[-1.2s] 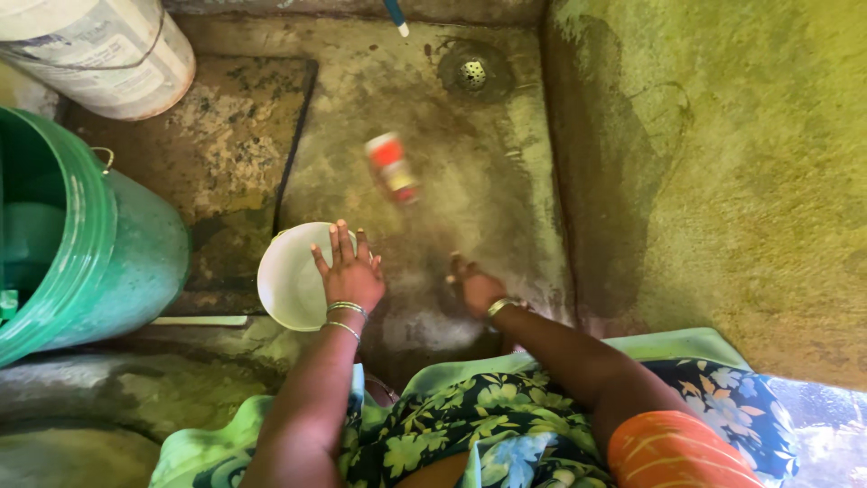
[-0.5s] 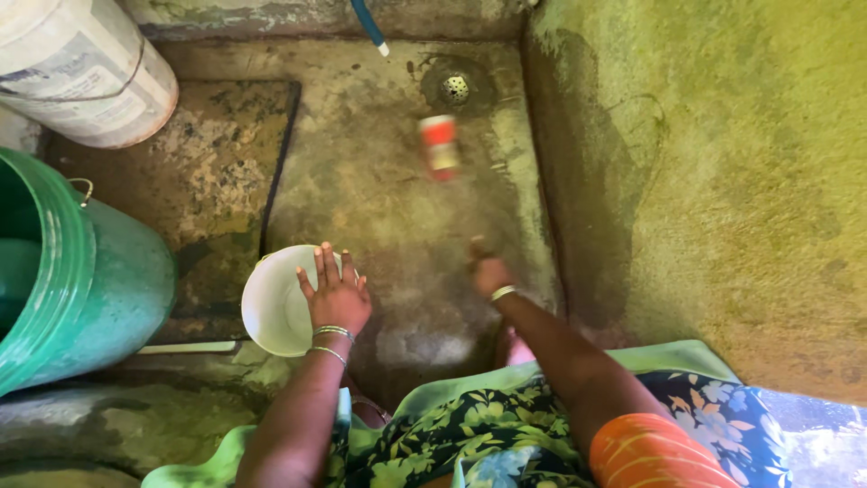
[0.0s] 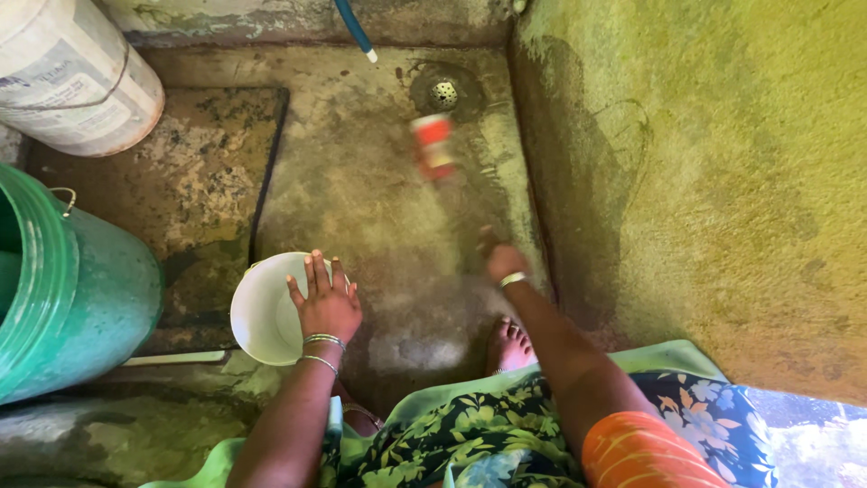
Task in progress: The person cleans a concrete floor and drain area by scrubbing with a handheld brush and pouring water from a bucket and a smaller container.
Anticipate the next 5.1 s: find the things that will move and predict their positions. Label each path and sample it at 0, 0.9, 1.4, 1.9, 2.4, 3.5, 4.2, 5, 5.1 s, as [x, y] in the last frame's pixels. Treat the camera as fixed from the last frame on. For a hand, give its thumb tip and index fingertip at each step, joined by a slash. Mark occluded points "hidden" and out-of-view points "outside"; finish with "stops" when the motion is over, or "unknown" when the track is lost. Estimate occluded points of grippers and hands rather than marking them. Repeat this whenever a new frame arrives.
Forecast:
red scrub brush with handle: [438, 157] [415, 147] [492, 137] [504, 119] [514, 196] [510, 144] [510, 126] [503, 149] [499, 184]
right hand: [486, 255]/[492, 259] [479, 227]/[473, 216] [497, 196]/[499, 195] [487, 183]/[493, 181] [481, 247]/[483, 247] [521, 195]/[522, 196] [513, 177]/[526, 166] [468, 231]/[473, 228] [456, 253]/[459, 251]

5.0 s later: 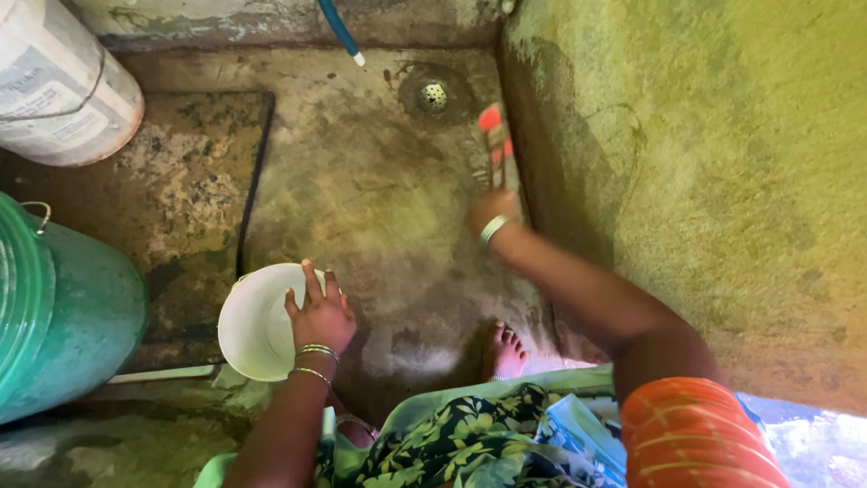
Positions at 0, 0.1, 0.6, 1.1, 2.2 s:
red scrub brush with handle: [496, 144] [492, 180] [504, 119] [494, 160] [523, 165]
right hand: [462, 229]/[467, 226] [450, 253]/[453, 250] [496, 190]/[498, 190] [533, 169]/[539, 173] [537, 199]/[539, 201]

